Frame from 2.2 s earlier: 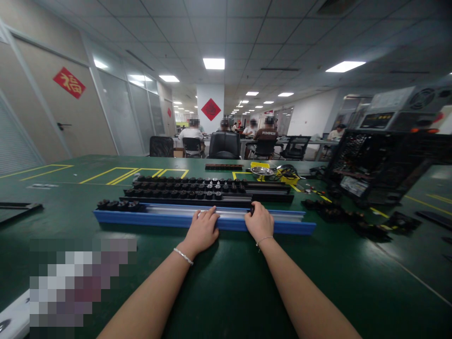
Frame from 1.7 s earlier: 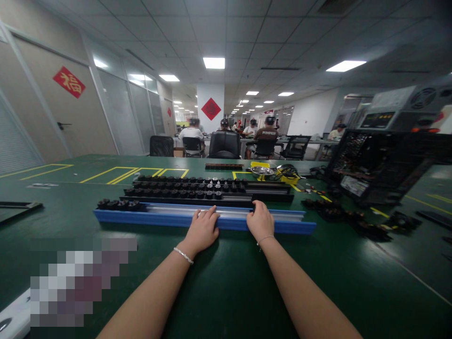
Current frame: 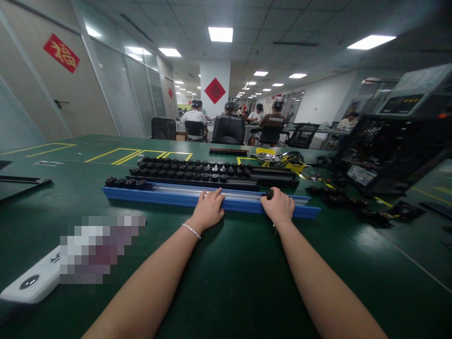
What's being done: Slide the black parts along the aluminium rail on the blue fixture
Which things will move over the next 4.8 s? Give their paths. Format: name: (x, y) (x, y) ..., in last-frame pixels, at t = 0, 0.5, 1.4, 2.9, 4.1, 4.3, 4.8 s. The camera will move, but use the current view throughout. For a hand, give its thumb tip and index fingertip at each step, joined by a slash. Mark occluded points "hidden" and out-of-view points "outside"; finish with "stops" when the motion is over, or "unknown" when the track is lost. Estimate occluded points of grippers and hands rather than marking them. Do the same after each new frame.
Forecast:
small black plastic slider part: (270, 195) (274, 195) (278, 195) (285, 196) (291, 197) stops
right hand: (267, 197)/(271, 190) (271, 197)/(274, 188) (274, 198)/(278, 187) (281, 198)/(284, 193) (286, 199)/(288, 196) stops

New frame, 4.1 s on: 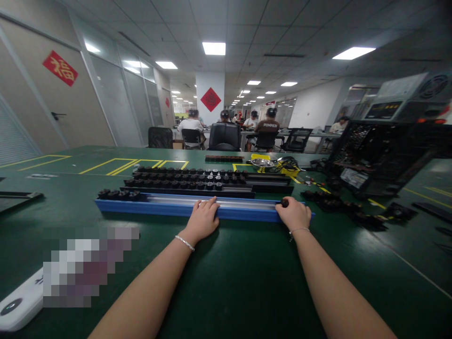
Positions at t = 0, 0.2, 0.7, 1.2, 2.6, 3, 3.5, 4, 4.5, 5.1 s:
small black plastic slider part: (285, 202) (285, 203) (287, 203) (291, 203) (296, 204) (300, 203) (303, 203) (305, 203) (306, 203) (311, 204)
right hand: (280, 205)/(282, 202) (280, 205)/(283, 202) (283, 205)/(285, 201) (286, 205)/(288, 202) (291, 205)/(295, 200) (293, 206)/(297, 200) (296, 206)/(301, 200) (298, 206)/(302, 200) (298, 206)/(303, 201) (304, 206)/(312, 200)

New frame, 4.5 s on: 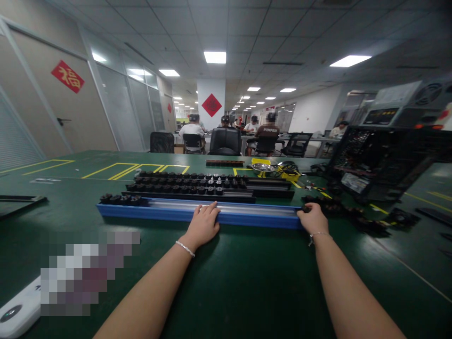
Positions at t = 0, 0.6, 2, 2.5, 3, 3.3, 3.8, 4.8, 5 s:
small black plastic slider part: (136, 200) (136, 200) (136, 200) (136, 200) (138, 201) (138, 201) (140, 202) (147, 201) (149, 200)
left hand: (217, 223)/(220, 212) (216, 223)/(221, 212) (217, 221)/(221, 211) (172, 202)/(167, 196) (151, 203)/(148, 202) (151, 203)/(149, 201) (153, 204)/(154, 203) (158, 204)/(158, 201) (159, 204)/(158, 200)

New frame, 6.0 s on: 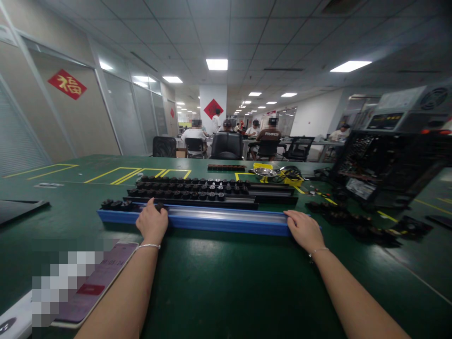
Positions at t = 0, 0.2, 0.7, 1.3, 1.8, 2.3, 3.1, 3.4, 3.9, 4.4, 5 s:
small black plastic slider part: (158, 207) (158, 207) (161, 207) (162, 208) (163, 208) (163, 208) (166, 208) (166, 209) (167, 209) stops
left hand: (162, 207)/(152, 199) (161, 207)/(152, 199) (164, 207)/(156, 200) (166, 207)/(157, 200) (168, 208)/(158, 200) (169, 208)/(159, 199) (170, 208)/(164, 202) (171, 208)/(167, 205) (172, 208)/(167, 206) stops

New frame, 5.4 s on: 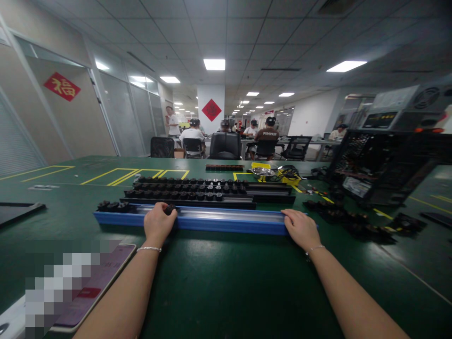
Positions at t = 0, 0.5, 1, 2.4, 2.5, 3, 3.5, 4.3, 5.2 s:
small black plastic slider part: (169, 210) (170, 210) (172, 210) (177, 210) (177, 210) (178, 210) (180, 210) (186, 211) (192, 210)
left hand: (173, 209)/(167, 207) (175, 209)/(168, 206) (178, 209)/(171, 208) (181, 210)/(176, 209) (182, 210)/(176, 209) (183, 210)/(177, 209) (185, 210)/(179, 210) (188, 211)/(183, 211) (189, 208)/(186, 212)

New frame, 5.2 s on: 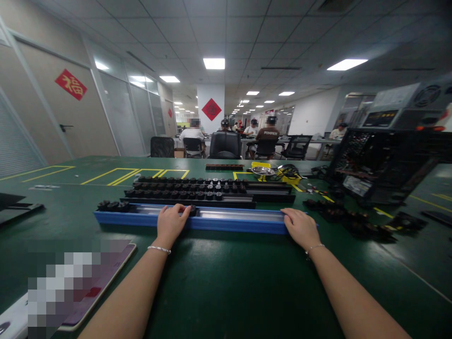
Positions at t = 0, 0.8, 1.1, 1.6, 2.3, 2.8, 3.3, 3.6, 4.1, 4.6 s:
small black plastic slider part: (192, 210) (195, 211) (196, 211) (200, 211) (203, 211) (205, 211) (208, 211) (210, 211) (212, 211) (216, 212)
left hand: (189, 208)/(186, 212) (188, 208)/(189, 213) (189, 209)/(190, 214) (192, 211)/(194, 215) (194, 214)/(196, 215) (196, 216)/(198, 216) (198, 218)/(201, 217) (200, 219)/(203, 217) (203, 222)/(207, 217) (206, 224)/(211, 217)

